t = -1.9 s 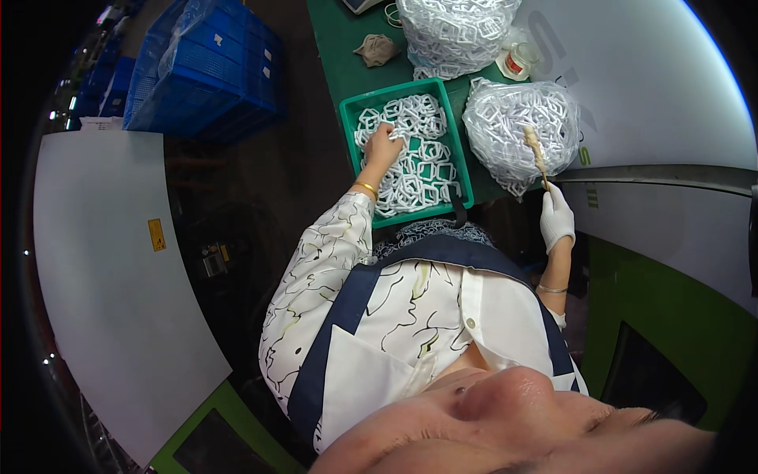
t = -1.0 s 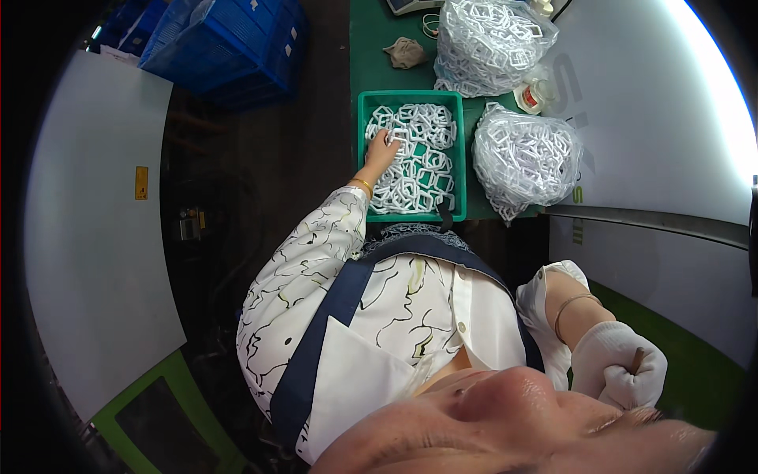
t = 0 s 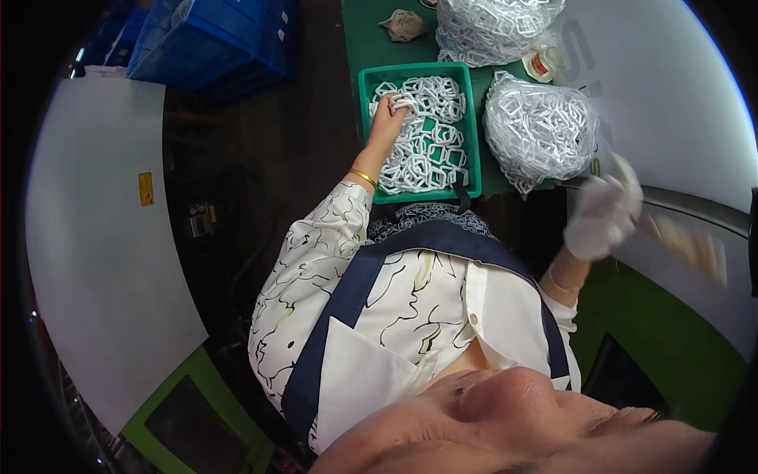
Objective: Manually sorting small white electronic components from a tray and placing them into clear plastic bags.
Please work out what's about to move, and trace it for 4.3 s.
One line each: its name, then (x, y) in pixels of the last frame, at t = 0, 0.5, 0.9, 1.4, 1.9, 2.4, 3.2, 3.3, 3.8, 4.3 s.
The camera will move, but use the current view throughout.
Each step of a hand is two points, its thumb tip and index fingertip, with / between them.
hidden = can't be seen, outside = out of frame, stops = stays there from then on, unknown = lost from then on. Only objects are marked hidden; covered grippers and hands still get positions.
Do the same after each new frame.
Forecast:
cloth-wrapped stick tool: (675, 237) (469, 89) (490, 100) (455, 101) (478, 100) (507, 88) (475, 105) (506, 107) (479, 108) (516, 105)
bunch of white plastic rings: (402, 104) (447, 119) (446, 107) (472, 129) (452, 124) (462, 122) (453, 118) (456, 112) (447, 116) (455, 119)
left hand: (405, 106)/(403, 96) (442, 118)/(455, 108) (439, 104)/(447, 93) (466, 132)/(477, 119) (461, 110)/(485, 109) (464, 112)/(487, 106) (458, 110)/(476, 94) (454, 107)/(472, 90) (448, 106)/(468, 92) (449, 112)/(473, 98)
right hand: (624, 188)/(616, 159) (472, 138)/(474, 122) (477, 148)/(480, 140) (464, 144)/(475, 132) (473, 146)/(476, 132) (478, 141)/(493, 133) (490, 150)/(484, 157) (509, 148)/(501, 153) (496, 157)/(489, 166) (520, 147)/(510, 153)

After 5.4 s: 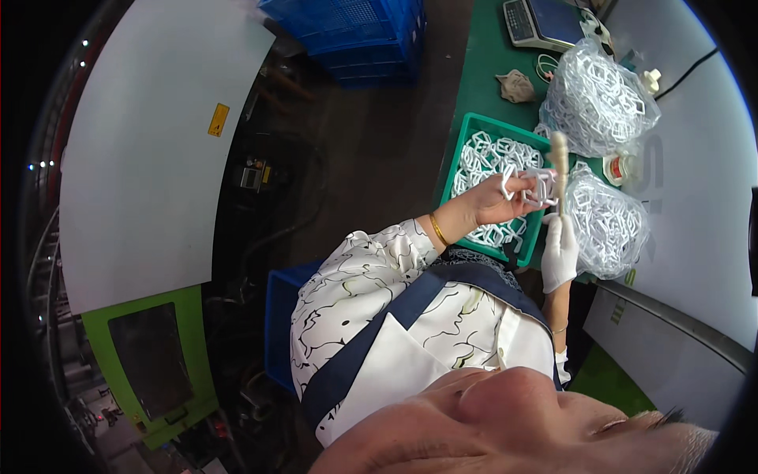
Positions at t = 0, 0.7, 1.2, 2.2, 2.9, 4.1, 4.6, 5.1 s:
cloth-wrapped stick tool: (561, 175) (568, 177) (551, 176) (593, 189) (633, 255) (626, 292) (622, 287) (633, 264)
bunch of white plastic rings: (532, 186) (538, 188) (531, 184) (533, 172) (556, 189) hidden hidden hidden
left hand: (532, 180)/(551, 174) (539, 185)/(556, 179) (537, 180)/(555, 167) (524, 163)/(553, 154) (558, 182)/(575, 179) (606, 203)/(619, 197) (592, 209)/(606, 200) (595, 259)/(612, 253)
right hand: (557, 219)/(547, 224) (563, 222)/(554, 226) (554, 221)/(545, 226) (575, 228)/(564, 228) (611, 281)/(602, 275) (605, 317)/(597, 311) (603, 312)/(596, 307) (614, 270)/(607, 274)

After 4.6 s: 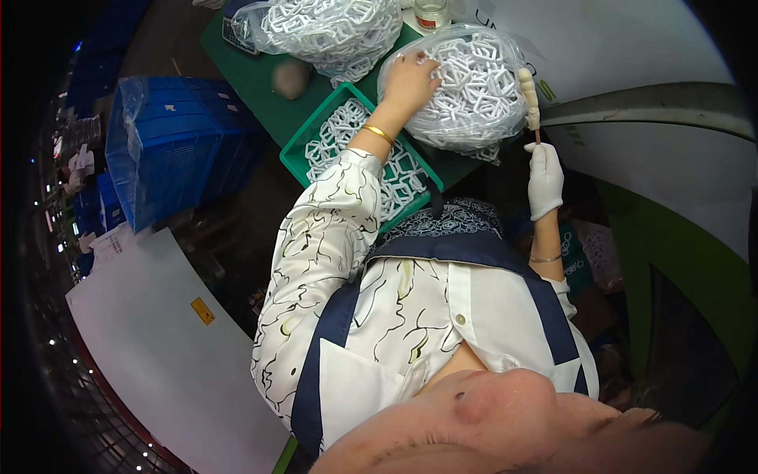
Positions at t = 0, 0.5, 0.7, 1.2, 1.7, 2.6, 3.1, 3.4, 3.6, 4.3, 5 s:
cloth-wrapped stick tool: (532, 108) (522, 78) (543, 82) (555, 99) (580, 78) (559, 93) (565, 102) (559, 99) (557, 101) (488, 102) (510, 98)
clear plastic bag of white rings: (457, 89) (455, 91) (464, 92) (470, 95) (472, 89) (472, 91) (476, 88) (473, 87) stops
single white plastic ring: hidden hidden hidden hidden hidden hidden hidden hidden hidden (468, 102) (452, 102)
left hand: (439, 84)/(441, 64) (487, 114)/(495, 93) (473, 130)/(476, 114) (451, 91)/(462, 71) (416, 33)/(428, 36) (498, 128)/(503, 111) (464, 113)/(468, 103) (475, 85)/(481, 73) (482, 70)/(492, 65) (474, 109)/(469, 101) (455, 102)/(457, 102)
right hand: (538, 147)/(530, 148) (510, 105)/(513, 110) (533, 112)/(531, 121) (542, 128)/(542, 137) (553, 105)/(545, 115) (540, 123)/(538, 137) (547, 131)/(544, 139) (543, 130)/(542, 137) (544, 133)/(545, 135) (509, 141)/(506, 143) (515, 138)/(510, 143)

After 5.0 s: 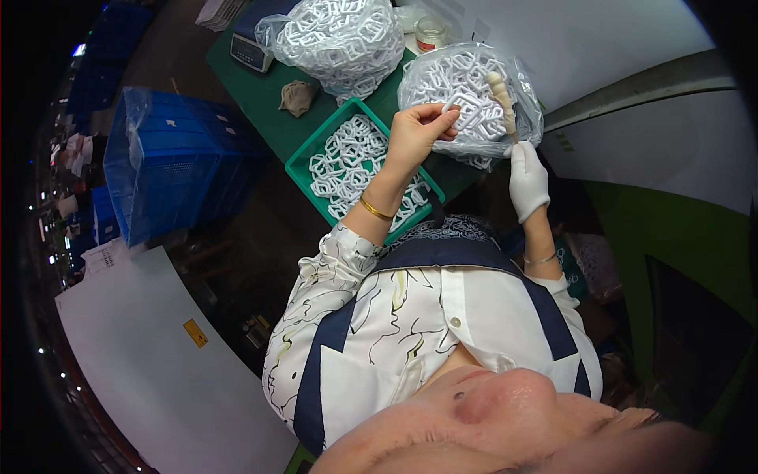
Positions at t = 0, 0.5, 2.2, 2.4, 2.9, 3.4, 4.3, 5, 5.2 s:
cloth-wrapped stick tool: (506, 108) (482, 112) (546, 108) (548, 109) (545, 109) (529, 104) (500, 97) (497, 99) (497, 102)
left hand: (456, 112)/(457, 112) (452, 114)/(454, 112) (474, 127)/(480, 112) (460, 83)/(455, 71) (457, 97)/(448, 82) (447, 128)/(446, 116) (376, 174)/(363, 161) (359, 151)/(360, 142) (364, 151)/(363, 138)
right hand: (512, 145)/(508, 152) (496, 151)/(493, 152) (547, 148)/(532, 152) stops

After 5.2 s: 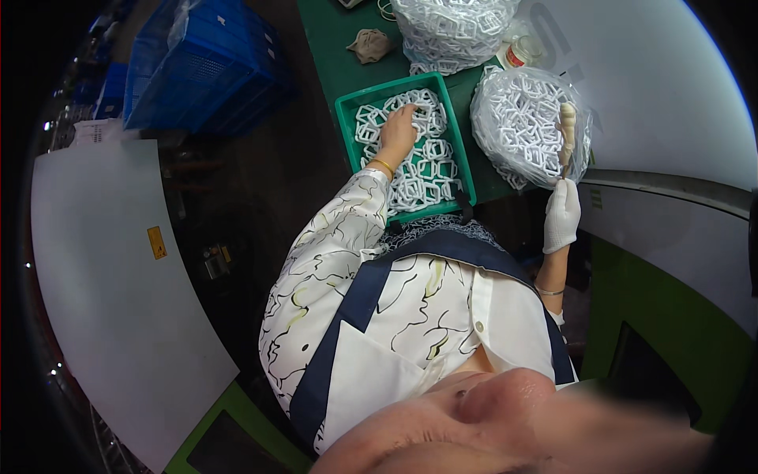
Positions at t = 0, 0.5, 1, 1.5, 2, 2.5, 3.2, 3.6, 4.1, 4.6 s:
cloth-wrapped stick tool: (567, 141) (563, 143) (551, 146) (481, 128) (514, 113) (505, 121) (492, 118) (533, 119) (497, 130) (506, 120)
bunch of white plastic rings: (416, 115) (410, 116) (414, 131) (451, 119) (490, 137) (500, 153) (472, 145) (470, 139) (461, 133) (486, 148)
left hand: (412, 125)/(417, 113) (409, 119)/(411, 109) (408, 132)/(413, 125) (445, 123)/(450, 109) (488, 144)/(496, 130) (489, 163)/(498, 143) (487, 137)/(508, 135) (474, 131)/(498, 118) (470, 126)/(493, 113) (498, 148)/(512, 130)
right hand: (564, 181)/(550, 182) (559, 182)/(546, 184) (549, 183)/(542, 183) (496, 169)/(488, 173) (488, 161)/(499, 139) (492, 165)/(498, 156) (479, 164)/(483, 159) (505, 160)/(510, 157) (510, 171)/(503, 175) (498, 161)/(511, 159)

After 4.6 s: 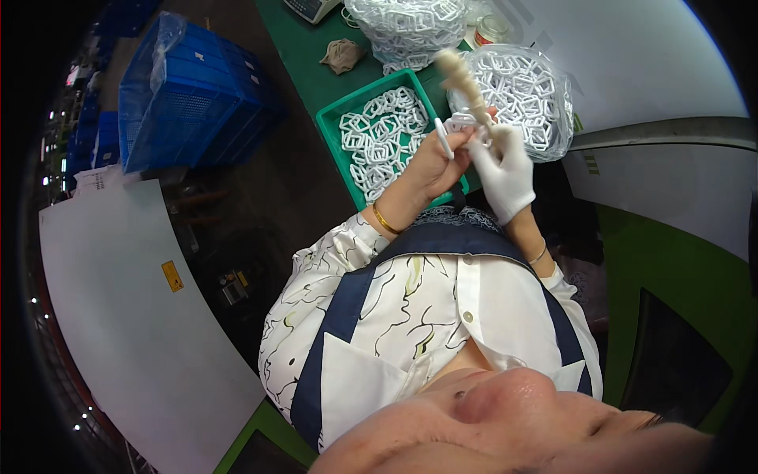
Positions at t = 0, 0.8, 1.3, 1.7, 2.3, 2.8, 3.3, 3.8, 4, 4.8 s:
cloth-wrapped stick tool: (474, 98) (489, 121) (580, 132) (583, 140) (566, 122) (566, 121) (576, 135) (547, 123) (483, 112) (504, 118)
bunch of white plastic rings: (459, 132) (445, 116) hidden hidden hidden hidden hidden hidden hidden hidden
bunch of white plastic rings: hidden hidden hidden hidden (398, 123) (393, 102) (386, 102) (412, 119) (450, 150) (408, 119)
left hand: (471, 129)/(484, 108) (458, 111)/(476, 88) (487, 116)/(495, 73) (405, 133)/(397, 107) (404, 133)/(398, 128) (399, 116)/(397, 106) (383, 107)/(380, 96) (414, 111)/(418, 106) (454, 145)/(462, 140) (403, 124)/(401, 115)
right hand: (473, 142)/(487, 138) (517, 156)/(509, 162) (574, 170)/(560, 173) (577, 176)/(564, 179) (564, 161)/(552, 166) (566, 162)/(554, 167) (573, 172)/(561, 175) (543, 161)/(535, 162) (482, 151)/(492, 136) (507, 158)/(505, 150)

